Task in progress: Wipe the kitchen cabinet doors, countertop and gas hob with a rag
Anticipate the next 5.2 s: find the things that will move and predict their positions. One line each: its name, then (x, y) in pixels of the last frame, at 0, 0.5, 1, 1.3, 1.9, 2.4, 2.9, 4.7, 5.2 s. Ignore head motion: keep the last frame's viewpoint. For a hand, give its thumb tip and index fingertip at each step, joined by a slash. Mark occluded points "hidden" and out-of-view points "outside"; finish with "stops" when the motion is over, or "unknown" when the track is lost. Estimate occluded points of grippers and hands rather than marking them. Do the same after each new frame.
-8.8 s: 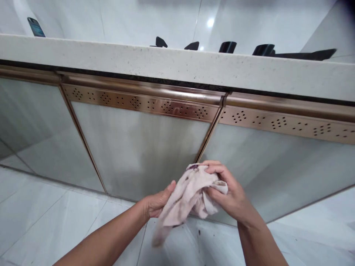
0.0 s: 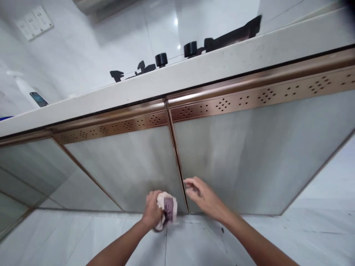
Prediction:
pale pink rag with purple pattern: (167, 209) (217, 157) (174, 186) (181, 190) (188, 198) (213, 178) (178, 208) (199, 192) (198, 192)
left hand: (166, 206)/(165, 194) (174, 173)/(167, 157) (158, 169)/(159, 162) (176, 192)/(173, 170) (164, 189)/(159, 162) (177, 240)/(175, 230) (167, 204)/(173, 200) (192, 187)/(192, 174) (189, 183)/(180, 170)
right hand: (186, 185)/(186, 175) (213, 162)/(223, 147) (172, 194)/(162, 186) (179, 179)/(176, 176) (195, 171)/(205, 185) (273, 131)/(251, 135) (206, 188)/(207, 177) (229, 172)/(206, 157) unknown

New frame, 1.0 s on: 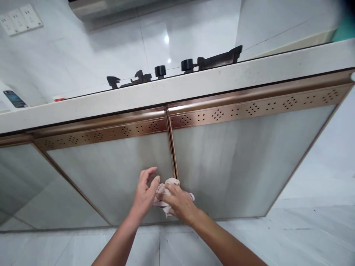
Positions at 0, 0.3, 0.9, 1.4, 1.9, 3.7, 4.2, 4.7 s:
pale pink rag with purple pattern: (170, 194) (180, 197) (188, 205) (214, 183) (182, 216) (199, 198) (196, 199) (287, 102)
left hand: (157, 175)/(156, 169) (176, 200)/(171, 177) (164, 197)/(157, 169) (180, 252)/(176, 241) (172, 213)/(175, 208) (193, 193)/(190, 180) (188, 189)/(178, 176) (172, 137)/(176, 120)
right hand: (168, 202)/(158, 194) (179, 185)/(174, 183) (196, 177)/(205, 191) (266, 139)/(246, 143) (206, 194)/(205, 182) (227, 177)/(203, 163) unknown

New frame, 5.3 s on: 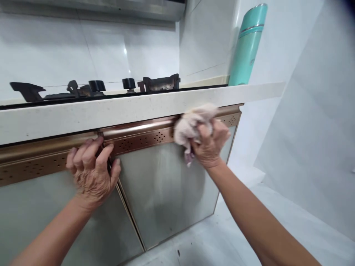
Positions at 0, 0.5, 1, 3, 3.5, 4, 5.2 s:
pale pink rag with purple pattern: (192, 127) (223, 170) (222, 156) (217, 204) (142, 241) (197, 202) (133, 193)
right hand: (189, 135)/(197, 122) (217, 171)/(225, 168) (215, 161)/(227, 155) (215, 198)/(219, 198) (143, 242)/(146, 238) (172, 206)/(177, 198) (136, 206)/(132, 202)

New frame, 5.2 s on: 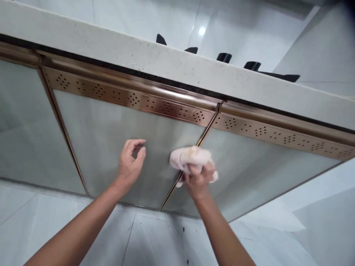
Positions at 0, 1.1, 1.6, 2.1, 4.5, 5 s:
pale pink rag with purple pattern: (192, 160) (139, 104) (159, 111) (333, 153) (165, 128) (163, 135)
left hand: (145, 149)/(146, 143) (117, 132)/(117, 128) (123, 134)/(120, 129) (143, 140)/(143, 138) (153, 119)/(160, 106) unknown
right hand: (189, 171)/(189, 167) (133, 113)/(136, 101) (163, 127)/(161, 109) (325, 156)/(346, 146) unknown

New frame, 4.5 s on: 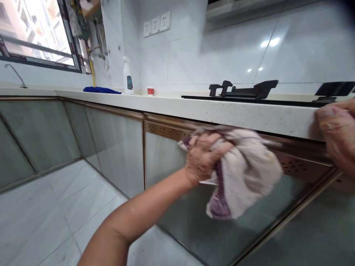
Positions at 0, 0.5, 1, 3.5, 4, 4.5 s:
pale pink rag with purple pattern: (240, 170) (236, 177) (233, 182) (154, 148) (253, 214) (162, 173)

